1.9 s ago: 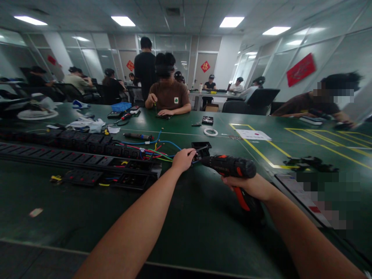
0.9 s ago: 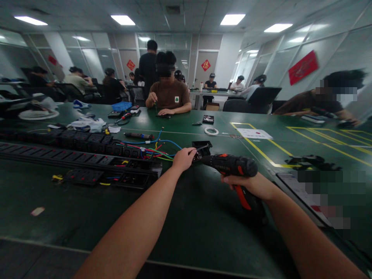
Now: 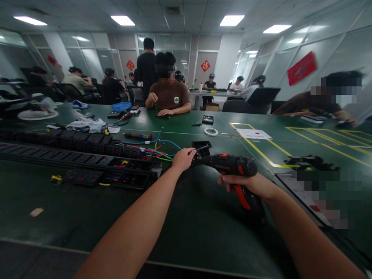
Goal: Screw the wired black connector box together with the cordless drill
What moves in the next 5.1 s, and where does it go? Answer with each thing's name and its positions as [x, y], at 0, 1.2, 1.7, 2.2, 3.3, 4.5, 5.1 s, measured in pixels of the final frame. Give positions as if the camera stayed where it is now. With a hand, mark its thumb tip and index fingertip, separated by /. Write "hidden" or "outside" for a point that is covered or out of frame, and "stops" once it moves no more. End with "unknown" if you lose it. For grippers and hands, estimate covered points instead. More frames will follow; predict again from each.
right hand: [222, 178]/[217, 175] [222, 181]/[224, 180] [222, 180]/[220, 177] stops

